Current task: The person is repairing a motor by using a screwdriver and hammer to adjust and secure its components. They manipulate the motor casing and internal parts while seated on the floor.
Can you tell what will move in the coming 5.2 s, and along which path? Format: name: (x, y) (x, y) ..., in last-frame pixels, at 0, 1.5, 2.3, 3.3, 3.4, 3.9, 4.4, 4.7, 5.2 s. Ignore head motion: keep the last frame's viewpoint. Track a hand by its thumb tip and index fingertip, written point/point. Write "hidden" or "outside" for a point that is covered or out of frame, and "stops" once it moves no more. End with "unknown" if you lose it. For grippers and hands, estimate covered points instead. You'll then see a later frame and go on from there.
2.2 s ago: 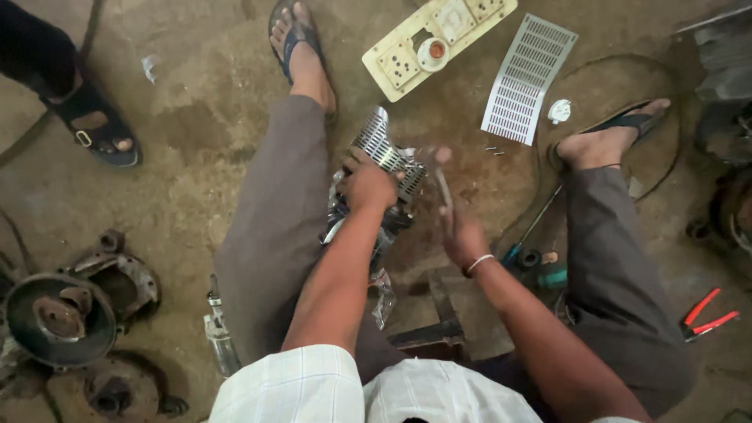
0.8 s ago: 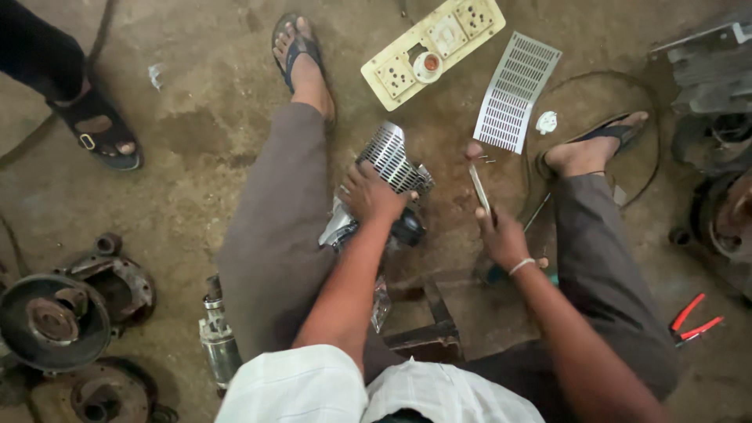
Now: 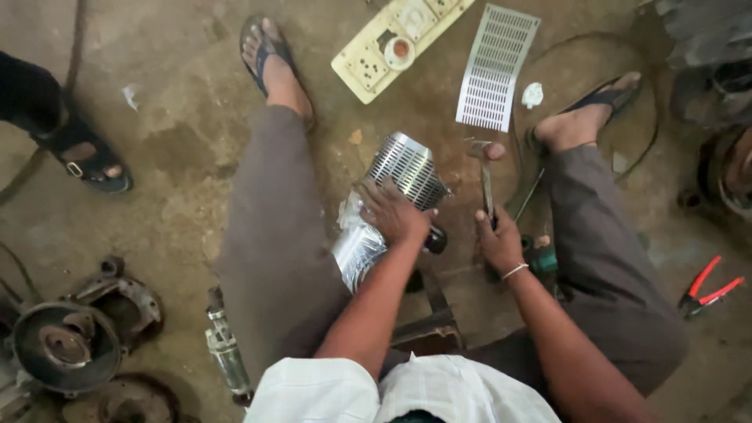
pump motor with slotted steel guard: (388, 209) (404, 220) (406, 216) stops
hammer with steel shaft and black grip: (488, 200) (611, 201) (565, 166) (489, 206) (512, 190) (528, 143) (496, 104) (471, 165) (474, 143)
left hand: (437, 211)/(385, 176) (435, 223)/(388, 163) (438, 225)/(390, 164) (441, 224)/(395, 164) (441, 226)/(394, 166) (447, 218)/(395, 159) (452, 212)/(399, 157) (455, 215)/(401, 163) (461, 220)/(405, 170)
right hand: (475, 205)/(479, 212) (552, 220)/(541, 226) (536, 191)/(528, 192) (476, 206)/(488, 213) (494, 198)/(501, 204) (525, 169)/(539, 164) (498, 136)/(507, 125) (463, 180)/(471, 163) (471, 162)/(479, 156)

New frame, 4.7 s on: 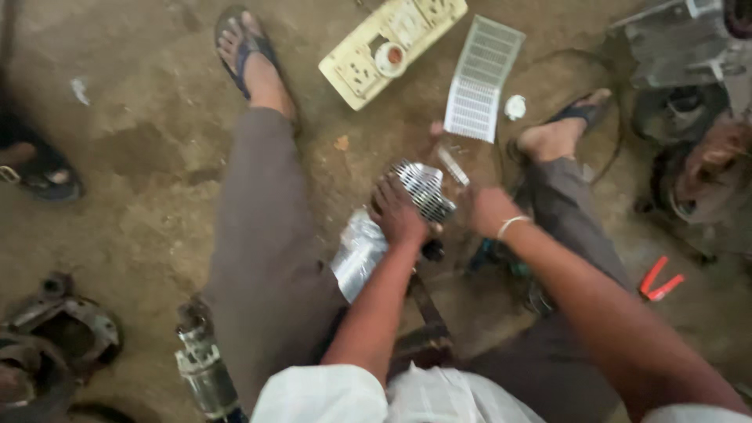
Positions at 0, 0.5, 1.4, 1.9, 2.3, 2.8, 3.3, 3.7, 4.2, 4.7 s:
hammer with steel shaft and black grip: (458, 174) (462, 153) (481, 136) (527, 78) (503, 132) (506, 243) (480, 214) (545, 175) (596, 141) (463, 205)
right hand: (451, 189)/(458, 172) (459, 172)/(465, 166) (484, 160)/(490, 153) (512, 117)/(526, 107) (482, 168)/(473, 166) (495, 239)/(487, 252) (470, 227)/(472, 228) (526, 205)/(533, 196) (533, 168)/(525, 162) (477, 197)/(478, 197)

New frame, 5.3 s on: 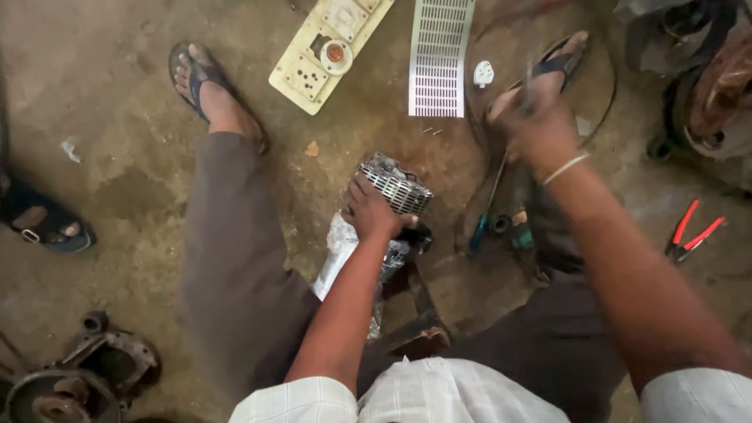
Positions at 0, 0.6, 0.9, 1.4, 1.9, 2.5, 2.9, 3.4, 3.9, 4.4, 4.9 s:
pump motor with slotted steel guard: (374, 219) (375, 220) (375, 218) (376, 220) (377, 222) (377, 222) (377, 225) (380, 224) (352, 219) (323, 212) (321, 210)
hammer with steel shaft and black grip: (526, 88) (567, 96) (554, 97) (580, 80) (567, 137) (481, 193) (507, 210) (496, 209) (482, 207) (446, 188) (406, 170)
left hand: (416, 220)/(353, 175) (415, 219)/(354, 175) (414, 218)/(354, 175) (413, 222)/(353, 176) (413, 221)/(353, 176) (415, 222)/(353, 175) (415, 227)/(371, 171) (407, 225)/(359, 158) (374, 197)/(313, 140) (347, 182)/(296, 147) (346, 181)/(297, 146)
right hand: (497, 116)/(500, 113) (494, 108)/(501, 116) (516, 133)/(511, 135) (519, 112)/(521, 121) (507, 156)/(512, 158) (471, 209)/(471, 203) (490, 217)/(494, 213) (477, 215)/(481, 213) (462, 209)/(470, 211) (437, 195)/(442, 205) (398, 172)/(407, 155)

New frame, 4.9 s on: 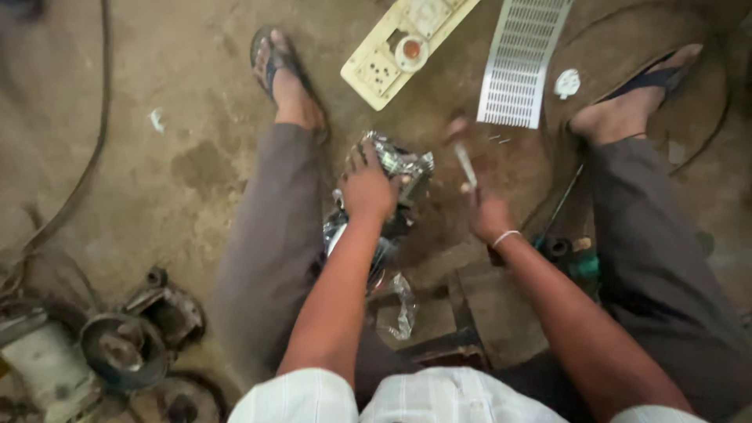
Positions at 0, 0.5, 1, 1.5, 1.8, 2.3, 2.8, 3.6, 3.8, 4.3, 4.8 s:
pump motor with slotted steel guard: (376, 206) (382, 205) (367, 198) (358, 184) (340, 174) (320, 164) (321, 163) (319, 162) (318, 162) (320, 164) (319, 154)
hammer with steel shaft and black grip: (470, 176) (511, 164) (455, 164) (520, 190) (460, 186) (513, 105) (400, 155) (449, 225) stops
left hand: (405, 180)/(361, 137) (397, 173)/(353, 125) (377, 159)/(352, 107) (387, 169)/(321, 118) (363, 168)/(304, 124) (358, 172)/(292, 124) (359, 171)/(291, 122) (361, 172)/(289, 119) (357, 173)/(288, 119) (354, 184)/(291, 127) (362, 172)/(300, 125)
right hand: (462, 178)/(474, 160) (505, 165)/(496, 183) (453, 158)/(444, 178) (515, 180)/(502, 203) (454, 182)/(450, 202) (487, 139)/(470, 154) (409, 146)/(414, 162) (504, 166)/(505, 154) (513, 139)/(512, 130) (570, 195)/(584, 197) (557, 188)/(570, 184)

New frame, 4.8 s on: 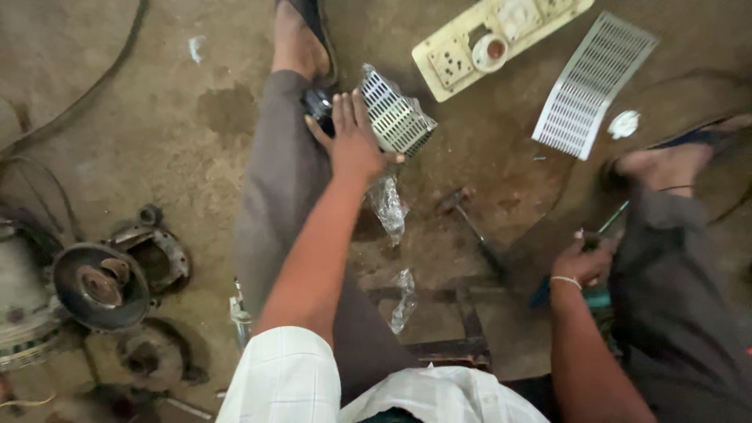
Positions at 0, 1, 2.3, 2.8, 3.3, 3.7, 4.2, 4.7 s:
long screwdriver with teal handle: (584, 249) (516, 306) (461, 287) (546, 270) (498, 232) (500, 219) (511, 219) (503, 221)
small steel screw: hidden (506, 186) (413, 167) (490, 107) (466, 139) (479, 120) (490, 103) (474, 102)
left hand: (405, 161)/(355, 96) (470, 227)/(478, 226) (418, 209)/(427, 208) (492, 136)/(500, 148) (445, 143)/(457, 144) (434, 148)/(440, 143) (393, 120)/(390, 96) (385, 120)/(382, 97)
right hand: (587, 223)/(601, 222) (503, 340)/(508, 319) (475, 321)/(479, 293) (557, 327)/(554, 281) (509, 279)/(517, 246) (506, 266)/(518, 236) (512, 264)/(522, 235) (504, 269)/(514, 239)

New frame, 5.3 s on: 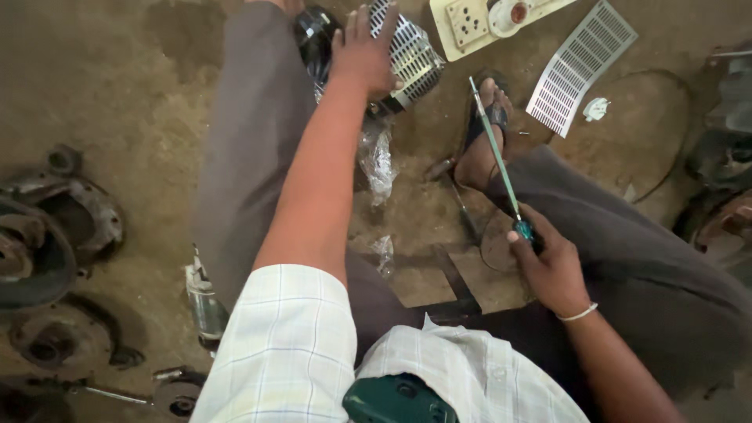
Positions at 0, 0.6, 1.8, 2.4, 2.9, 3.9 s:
long screwdriver with teal handle: (509, 188) (493, 153) (492, 155) (525, 145) (486, 75) (523, 127)
small steel screw: (471, 81) (428, 85) (452, 93) (419, 103) (410, 86) (423, 87)
left hand: (400, 85)/(393, 3) (408, 96)/(404, 9) (409, 110)/(373, 24) (412, 110)/(389, 25) (417, 109)/(393, 22) (419, 108)/(396, 29)
right hand: (511, 236)/(516, 209) (515, 202)/(516, 161) (505, 196)/(514, 170) (568, 188)/(568, 152) (543, 71)/(522, 55) (575, 169)/(567, 134)

